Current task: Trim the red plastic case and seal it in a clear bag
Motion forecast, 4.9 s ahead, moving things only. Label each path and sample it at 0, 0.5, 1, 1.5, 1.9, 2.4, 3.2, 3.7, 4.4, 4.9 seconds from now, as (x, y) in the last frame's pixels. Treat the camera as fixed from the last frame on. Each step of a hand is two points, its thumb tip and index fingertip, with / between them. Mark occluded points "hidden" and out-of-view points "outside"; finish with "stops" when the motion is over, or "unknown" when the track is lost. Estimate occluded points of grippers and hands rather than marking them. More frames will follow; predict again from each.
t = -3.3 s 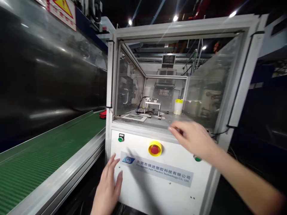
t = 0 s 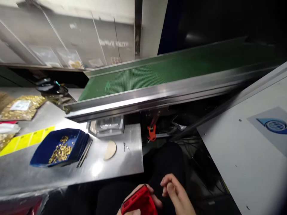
red plastic case with black rim: hidden outside (158, 209) (159, 210) (158, 204) (140, 209) outside outside outside outside
metal nail clipper: (126, 146) (126, 146) (126, 146) (126, 146) (126, 146) (126, 146) (137, 157) outside (144, 214) outside
right hand: (167, 185)/(163, 191) (152, 203)/outside (160, 198)/outside (164, 197)/outside (186, 202)/outside (164, 176)/(162, 185) (133, 162)/(135, 163) outside outside outside

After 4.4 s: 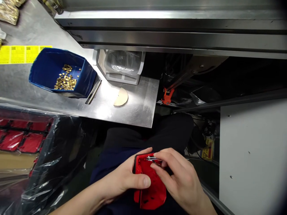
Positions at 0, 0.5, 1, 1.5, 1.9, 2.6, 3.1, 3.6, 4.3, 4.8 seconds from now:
red plastic case with black rim: (150, 182) (148, 185) (148, 181) (141, 175) (122, 167) (127, 152) (148, 158) (148, 159) (147, 153) (148, 154)
metal nail clipper: (153, 159) (145, 162) (144, 159) (157, 121) (140, 105) stops
left hand: (149, 182)/(151, 150) (153, 188)/(164, 158) (153, 184)/(163, 157) (138, 178)/(150, 144) (122, 182)/(137, 144) (121, 130)/(132, 130) (144, 152)/(146, 132) (144, 144)/(154, 144) (148, 165)/(147, 136) (146, 154)/(149, 139)
right hand: (157, 165)/(154, 161) (153, 168)/(145, 165) (153, 163)/(146, 159) (154, 122)/(157, 121) (135, 106)/(141, 104) (126, 167)/(133, 169) (149, 173)/(145, 175) (146, 166)/(143, 168) (147, 155)/(142, 159) (151, 149)/(147, 159)

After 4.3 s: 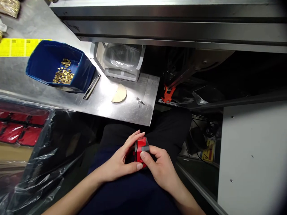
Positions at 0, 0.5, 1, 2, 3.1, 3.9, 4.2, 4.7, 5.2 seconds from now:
red plastic case with black rim: (142, 151) (143, 152) (140, 151) (142, 147) (147, 149) (141, 148) (143, 141) (141, 138) (131, 137)
left hand: (142, 164)/(143, 134) (140, 153)/(146, 137) (138, 134)/(148, 138) (142, 147)/(143, 128) (150, 162)/(153, 136) (143, 141)/(145, 131) (143, 127)/(147, 124) (145, 154)/(144, 124) (127, 127)/(140, 127)
right hand: (141, 153)/(136, 157) (146, 148)/(142, 158) (141, 151)/(138, 159) (144, 152)/(138, 152) (148, 147)/(147, 155) (143, 152)/(142, 158) (146, 138)/(143, 149) (145, 130)/(142, 141) (133, 134)/(129, 145)

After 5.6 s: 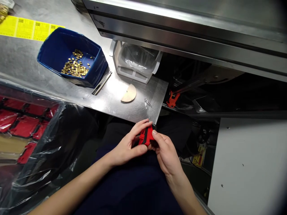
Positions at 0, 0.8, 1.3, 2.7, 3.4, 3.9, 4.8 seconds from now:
red plastic case with black rim: (146, 137) (138, 135) (106, 159) (125, 170) (123, 164) (125, 163) hidden
beige half-round sponge: (129, 94) (129, 94) (128, 93) (138, 174) (127, 168) (133, 166) (131, 159)
left hand: (149, 146)/(153, 125) (123, 124)/(129, 111) (85, 139)/(115, 133) (125, 142)/(136, 147) (125, 139)/(135, 148) (128, 138)/(136, 145) unknown
right hand: (152, 130)/(146, 139) (151, 139)/(143, 143) (124, 94)/(135, 92) (137, 177)/(144, 178) (132, 174)/(138, 172) (135, 168)/(141, 170) (132, 166)/(137, 168)

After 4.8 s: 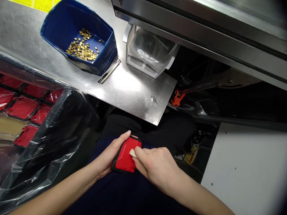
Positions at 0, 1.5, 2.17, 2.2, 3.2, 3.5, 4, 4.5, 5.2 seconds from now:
red plastic case with black rim: hidden (125, 158) (125, 157) (125, 157) (113, 147) (111, 149) (119, 148) (135, 167) (142, 154)
beige half-round sponge: (134, 153) (136, 155) (135, 155) (133, 159) (127, 89) stops
orange air blow gun: (178, 98) (178, 98) (178, 98) (178, 98) (177, 99) (173, 101) (155, 150) (170, 153) (170, 153)
right hand: (136, 160)/(140, 162) (133, 159)/(138, 160) (132, 158)/(139, 158) (131, 158)/(138, 158) (181, 101)/(178, 96) (178, 103)/(173, 97) (163, 151)/(163, 148) (167, 167)/(179, 161) (166, 161)/(177, 159)

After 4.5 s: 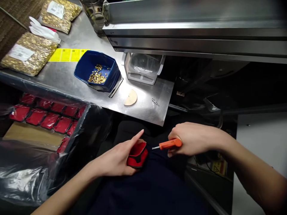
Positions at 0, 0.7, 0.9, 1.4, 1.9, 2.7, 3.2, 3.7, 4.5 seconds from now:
red plastic case with black rim: (137, 154) (144, 146) (138, 147) (126, 137) (129, 136) (157, 125) (159, 115) stops
orange air blow gun: (170, 144) (171, 145) (171, 147) (178, 95) (179, 97) (184, 94) stops
small clear plastic bag: hidden hidden hidden hidden hidden hidden (147, 66) (148, 68) (170, 99)
left hand: (133, 171)/(141, 131) (140, 157)/(150, 128) (135, 157)/(143, 132) (121, 127)/(123, 123) (124, 125)/(126, 122) (150, 112)/(148, 109) (153, 63)/(150, 65) (149, 61)/(146, 65) (153, 89)/(152, 96)
right hand: (168, 157)/(181, 152) (169, 153)/(181, 151) (169, 154)/(180, 150) (178, 98)/(176, 93) (181, 103)/(178, 93) (158, 126)/(154, 126) (158, 124)/(163, 118) (175, 129)/(171, 128) (155, 110)/(153, 110)

